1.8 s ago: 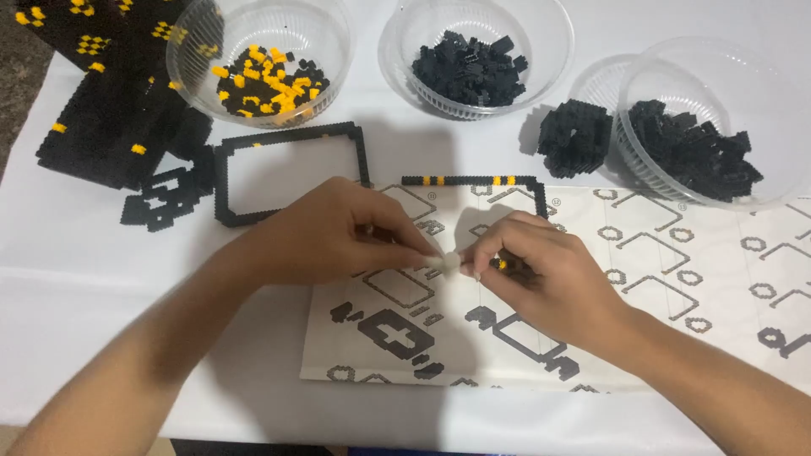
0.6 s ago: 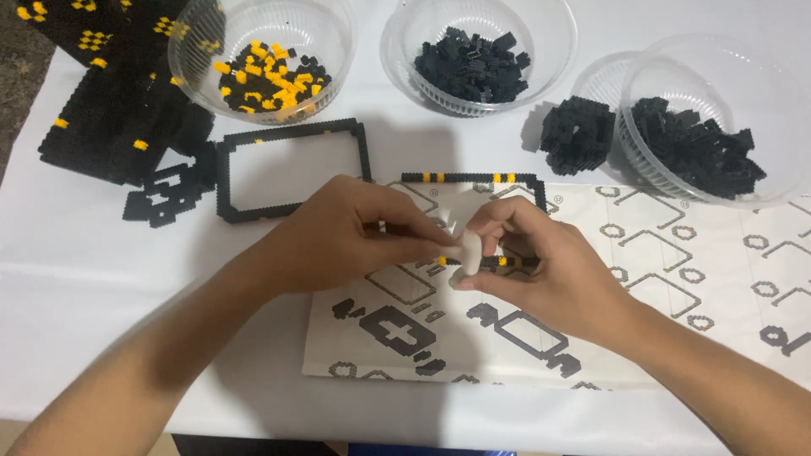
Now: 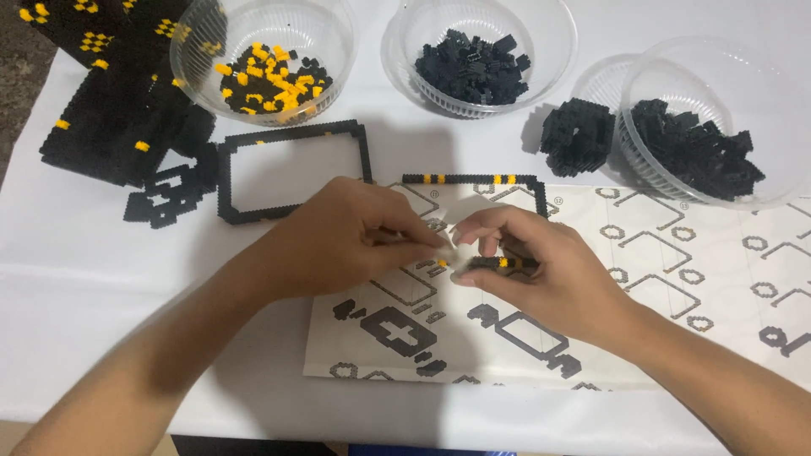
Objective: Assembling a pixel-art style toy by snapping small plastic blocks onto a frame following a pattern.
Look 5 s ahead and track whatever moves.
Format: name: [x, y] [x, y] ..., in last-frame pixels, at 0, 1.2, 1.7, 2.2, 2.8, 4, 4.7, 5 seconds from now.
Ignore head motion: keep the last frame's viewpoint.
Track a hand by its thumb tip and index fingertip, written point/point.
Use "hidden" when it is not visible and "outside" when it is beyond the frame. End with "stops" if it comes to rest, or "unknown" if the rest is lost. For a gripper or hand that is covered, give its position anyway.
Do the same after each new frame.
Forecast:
small white mallet: [444, 253] [430, 214] [431, 217] [431, 217] [404, 156] stops
U-shaped black and yellow block frame: [508, 180] [509, 182] [508, 179] [496, 164] [490, 137] [526, 166] [522, 166] [514, 169]
left hand: [433, 255]/[448, 245] [419, 217]/[424, 206] [419, 219]/[430, 205] [425, 223]/[433, 208] [299, 72]/[301, 63] [283, 71]/[305, 57] [347, 51]/[348, 50] [437, 228]/[441, 220]
right hand: [460, 283]/[463, 243] [464, 270]/[464, 259] [467, 267]/[462, 254] [459, 272]/[455, 251] [467, 242]/[465, 248] [474, 264]/[467, 255] [465, 268]/[461, 249] [468, 261]/[467, 249]

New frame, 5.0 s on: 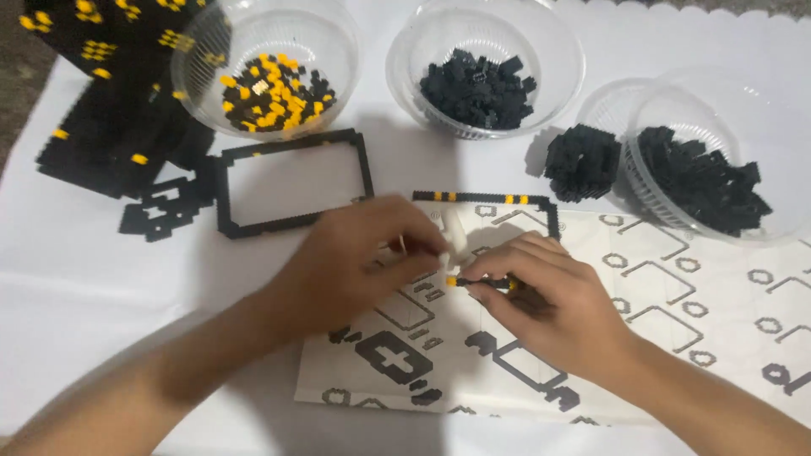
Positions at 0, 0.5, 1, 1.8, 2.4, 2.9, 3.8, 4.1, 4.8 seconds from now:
left hand: [438, 259]/[442, 251] [423, 265]/[421, 270] [411, 251]/[408, 258] [437, 304]/[428, 283] [440, 301]/[435, 291] [435, 298]/[432, 294] [435, 297]/[429, 295] [429, 293]/[425, 293] [436, 296]/[435, 301]
right hand: [468, 290]/[467, 277] [483, 287]/[472, 285] [475, 309]/[467, 313] [469, 301]/[471, 300] stops

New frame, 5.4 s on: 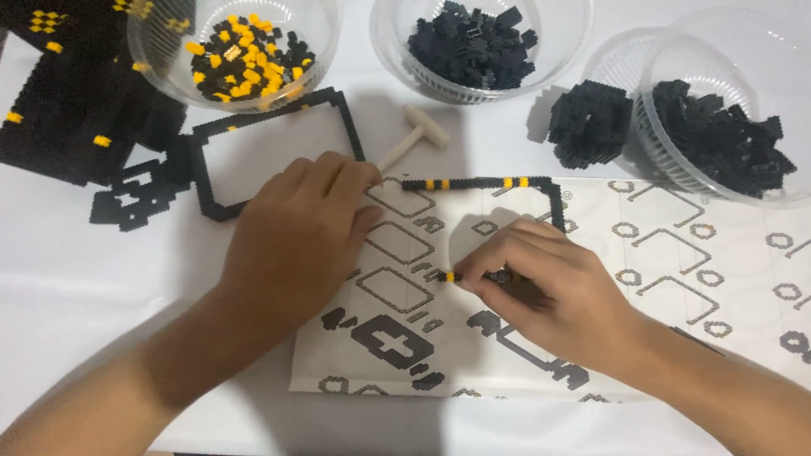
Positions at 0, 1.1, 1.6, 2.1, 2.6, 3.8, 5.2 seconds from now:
small white mallet: [398, 151] [397, 232] [410, 258] [412, 255] [414, 255] [406, 159] [437, 158]
left hand: [372, 206]/[370, 187] [358, 213]/[358, 237] [381, 240]/[378, 255] [383, 238]/[385, 251] [387, 238]/[388, 251] [364, 163]/[377, 144] [444, 278]/[442, 259]
right hand: [465, 281]/[469, 285] [464, 284]/[463, 282] [463, 283]/[461, 278] [461, 286]/[458, 275] [466, 286]/[484, 275] [466, 288]/[480, 299] [470, 284]/[480, 298]

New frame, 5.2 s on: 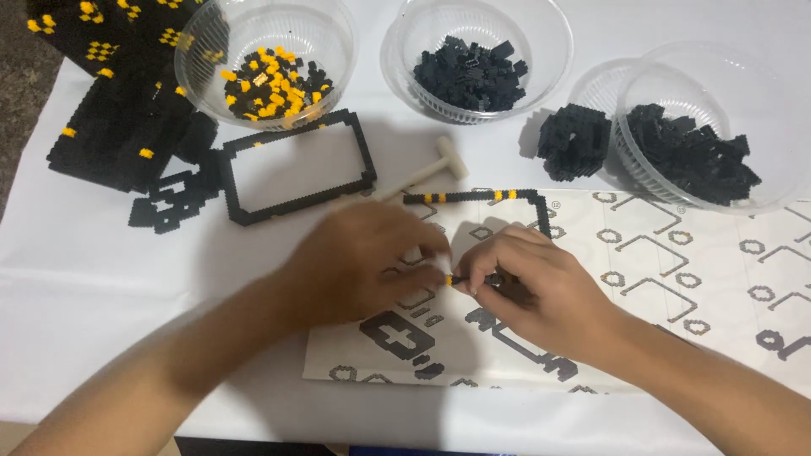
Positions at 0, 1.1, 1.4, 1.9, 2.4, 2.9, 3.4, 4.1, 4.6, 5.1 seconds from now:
U-shaped black and yellow block frame: [507, 195] [519, 201] [532, 193] [543, 215] [520, 217] [529, 194] [529, 193] [523, 193] [502, 205] [499, 203]
left hand: [444, 272]/[442, 255] [420, 174]/[425, 173] [438, 237]/[435, 205] [421, 209]/[435, 171] [414, 208]/[428, 169] [404, 187]/[416, 149] [405, 187]/[417, 153] [403, 192]/[420, 161] [398, 207]/[420, 184] [393, 183]/[402, 166]
right hand: [467, 279]/[476, 290] [468, 291]/[466, 283] [477, 287]/[470, 281] [477, 289]/[471, 295] [473, 278]/[473, 269] [455, 286]/[453, 277] [457, 288]/[455, 275] [458, 289]/[451, 273] [461, 294]/[443, 281] [454, 298]/[440, 276]

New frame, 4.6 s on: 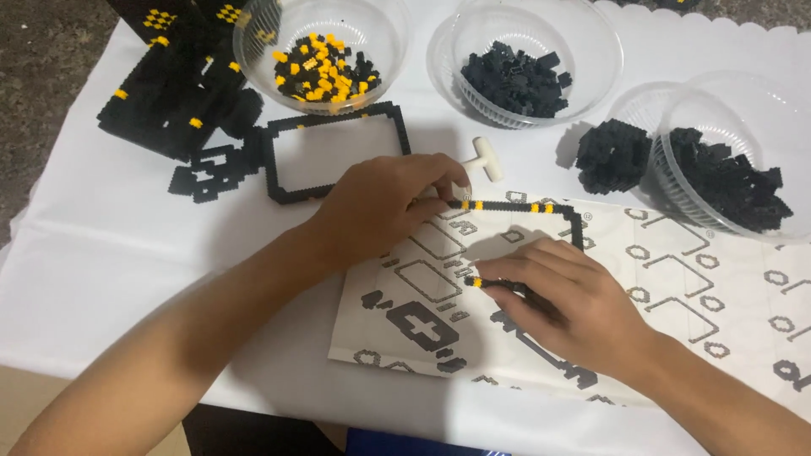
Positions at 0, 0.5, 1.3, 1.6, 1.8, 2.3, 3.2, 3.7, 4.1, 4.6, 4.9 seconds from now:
U-shaped black and yellow block frame: [544, 208] [546, 204] [540, 188] stops
left hand: [437, 201]/[461, 180] [438, 176]/[449, 160] [312, 17]/[324, 18] [276, 51]/[302, 14] [265, 63]/[311, 29] [286, 48]/[324, 37] [292, 85]/[330, 71] [279, 74]/[322, 63] [282, 56]/[317, 59] [292, 50]/[318, 74] [305, 41]/[311, 70]
right hand: [493, 291]/[477, 277] [491, 293]/[477, 270] [480, 281]/[473, 264] [478, 281]/[472, 260] [478, 281]/[473, 262] [475, 281]/[473, 264] [477, 276]/[472, 265] [476, 279]/[470, 267] stops

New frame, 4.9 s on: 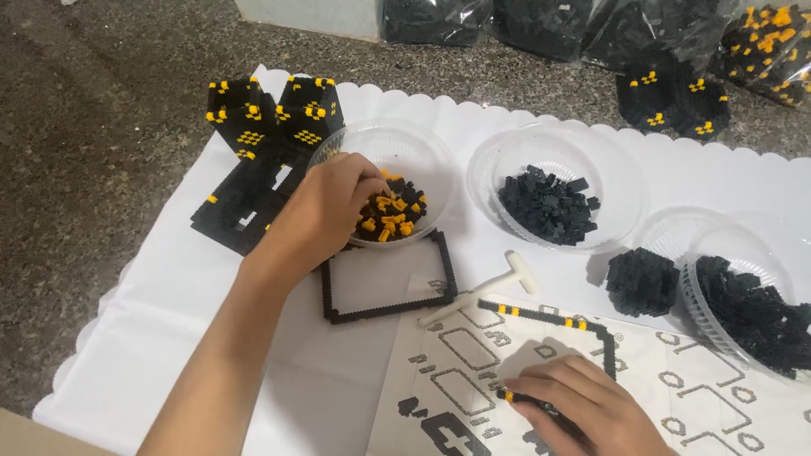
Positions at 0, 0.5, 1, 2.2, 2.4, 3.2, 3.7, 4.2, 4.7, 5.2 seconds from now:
U-shaped black and yellow block frame: [577, 324] [575, 327] [578, 318] [590, 318] [592, 318] [597, 325] stops
tiny black block: [502, 394] [499, 396] [504, 385] [527, 391] stops
left hand: [373, 179]/[374, 198] [382, 193]/[413, 180] [408, 177]/[419, 165] [505, 408]/[516, 403] [504, 400]/[518, 379] [508, 396]/[517, 389] [510, 402]/[521, 394] [512, 391]/[519, 382] [519, 394]/[525, 387] [513, 383]/[523, 387]
right hand: [512, 411]/[507, 386] [510, 415]/[505, 391] [527, 407]/[518, 389] [540, 404]/[529, 376] [541, 402]/[529, 369] stops

